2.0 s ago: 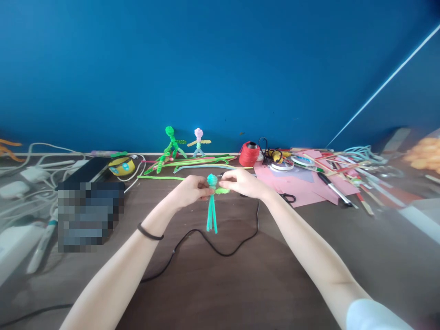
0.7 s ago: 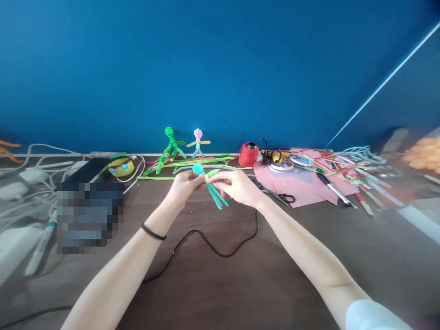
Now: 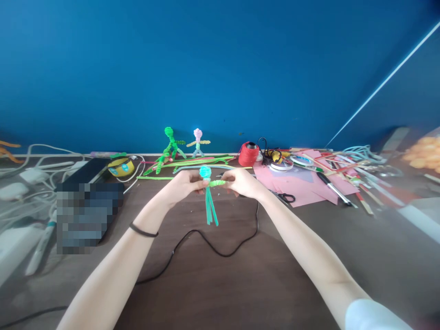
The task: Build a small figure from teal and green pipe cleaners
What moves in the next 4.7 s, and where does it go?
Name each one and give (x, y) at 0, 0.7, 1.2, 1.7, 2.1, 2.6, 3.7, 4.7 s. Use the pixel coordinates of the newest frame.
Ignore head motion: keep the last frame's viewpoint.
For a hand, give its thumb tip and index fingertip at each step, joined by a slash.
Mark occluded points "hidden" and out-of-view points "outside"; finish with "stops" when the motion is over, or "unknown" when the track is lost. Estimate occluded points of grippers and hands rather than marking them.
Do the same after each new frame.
left hand: (214, 183)/(208, 186) (213, 188)/(206, 190) (213, 185)/(205, 186) (215, 195)/(207, 197) (215, 193)/(208, 194) (210, 181)/(206, 185) (214, 191)/(212, 195) (216, 191)/(215, 192)
right hand: (218, 186)/(222, 188) (216, 186)/(216, 190) (218, 194)/(220, 198) (219, 190)/(217, 192) (216, 185)/(219, 189) (217, 186)/(215, 186) (221, 193)/(216, 192) (223, 193)/(215, 195)

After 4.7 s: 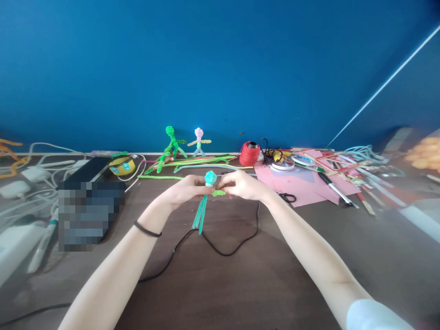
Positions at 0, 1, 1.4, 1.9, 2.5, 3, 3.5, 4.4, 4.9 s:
teal pipe cleaner figure with green arms: (207, 194) (206, 197) (204, 188) (202, 185) (204, 197) (203, 192) (201, 188) (206, 202) (204, 194)
left hand: (218, 191)/(216, 191) (217, 196)/(213, 196) (212, 182)/(207, 186) (211, 177)/(204, 181) (215, 195)/(210, 198) (212, 186)/(204, 192) (210, 181)/(204, 184) (215, 201)/(214, 203) (214, 189)/(205, 193)
right hand: (224, 192)/(216, 194) (218, 187)/(216, 192) (217, 181)/(218, 185) (214, 185)/(217, 184) (219, 191)/(221, 193) (219, 185)/(219, 190) (216, 189)/(216, 194) (221, 198)/(224, 197) (222, 182)/(223, 189)

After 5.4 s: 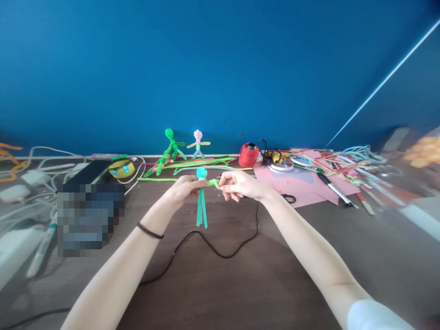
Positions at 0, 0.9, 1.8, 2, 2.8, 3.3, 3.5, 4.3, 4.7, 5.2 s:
left hand: (211, 183)/(204, 187) (216, 193)/(207, 197) (209, 177)/(204, 183) (211, 178)/(204, 183) (213, 188)/(211, 190) (214, 188)/(206, 191) (215, 188)/(209, 192) (213, 187)/(210, 189) (213, 182)/(211, 184) (212, 190)/(209, 191)
right hand: (220, 190)/(223, 189) (220, 186)/(225, 190) (217, 180)/(222, 177) (215, 185)/(223, 176) (215, 192)/(215, 189) (217, 189)/(215, 187) (216, 186)/(213, 185) (216, 184)/(213, 177) (220, 173)/(217, 177) (215, 186)/(216, 193)

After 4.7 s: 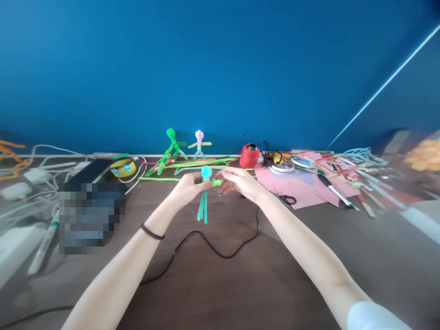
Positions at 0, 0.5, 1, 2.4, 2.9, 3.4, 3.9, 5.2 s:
teal pipe cleaner figure with green arms: (205, 189) (210, 190) (211, 190) (203, 193) (203, 193) (207, 187) (207, 190) (214, 188)
right hand: (221, 173)/(218, 177) (216, 186)/(217, 193) (219, 193)/(221, 194) (217, 189)/(217, 189) (216, 189)/(217, 189) (218, 188)/(213, 183) (217, 187)/(217, 188) (214, 185)/(214, 193)

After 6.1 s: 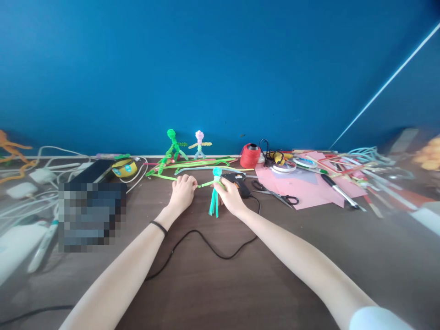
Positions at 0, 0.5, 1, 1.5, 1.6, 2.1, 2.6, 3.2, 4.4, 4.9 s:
light green pipe cleaner: (180, 180) (191, 178) (195, 176) (199, 178) (199, 178) (200, 179) (200, 179) (202, 179) (199, 180) (188, 197)
pale blue pipe cleaner: (206, 168) (206, 168) (206, 168) (206, 168) (206, 168) (206, 168) (206, 168) (206, 168) (206, 168) (185, 184)
left hand: (194, 185)/(196, 188) (205, 180)/(208, 182) (206, 182)/(208, 184) (206, 183)/(210, 185) (206, 184)/(209, 185) (206, 184)/(208, 184) (210, 185)/(209, 182) (212, 182)/(209, 187) (210, 181)/(208, 186) (208, 187)/(213, 190)
right hand: (214, 183)/(214, 190) (211, 186)/(211, 193) (211, 187)/(211, 191) (211, 184)/(212, 193) (210, 185)/(211, 193) (212, 184)/(211, 193) (214, 181)/(213, 190) (215, 179)/(216, 188) (214, 184)/(216, 183) (216, 180)/(219, 183)

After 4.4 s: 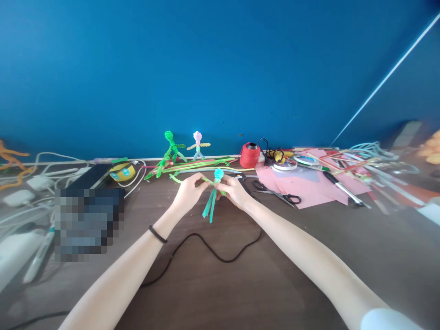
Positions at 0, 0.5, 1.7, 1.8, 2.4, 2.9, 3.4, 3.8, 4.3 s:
light green pipe cleaner: (198, 182) (187, 200) (192, 188) (191, 188) (187, 183) (192, 184) (192, 186) (187, 185) (193, 186)
pale blue pipe cleaner: (206, 169) (184, 187) (196, 181) stops
left hand: (209, 182)/(207, 187) (208, 188)/(212, 191) (209, 187)/(208, 194) (209, 188)/(209, 193) (204, 183)/(206, 187) (205, 185)/(203, 193) (211, 190)/(208, 198) (206, 183)/(207, 188) (206, 185)/(207, 192)
right hand: (213, 185)/(216, 184) (215, 181)/(219, 184) (216, 180)/(217, 184) (216, 180)/(219, 183) (211, 191)/(213, 193) (213, 185)/(213, 187) (214, 184)/(218, 186) (212, 190)/(214, 192) (216, 185)/(216, 187)

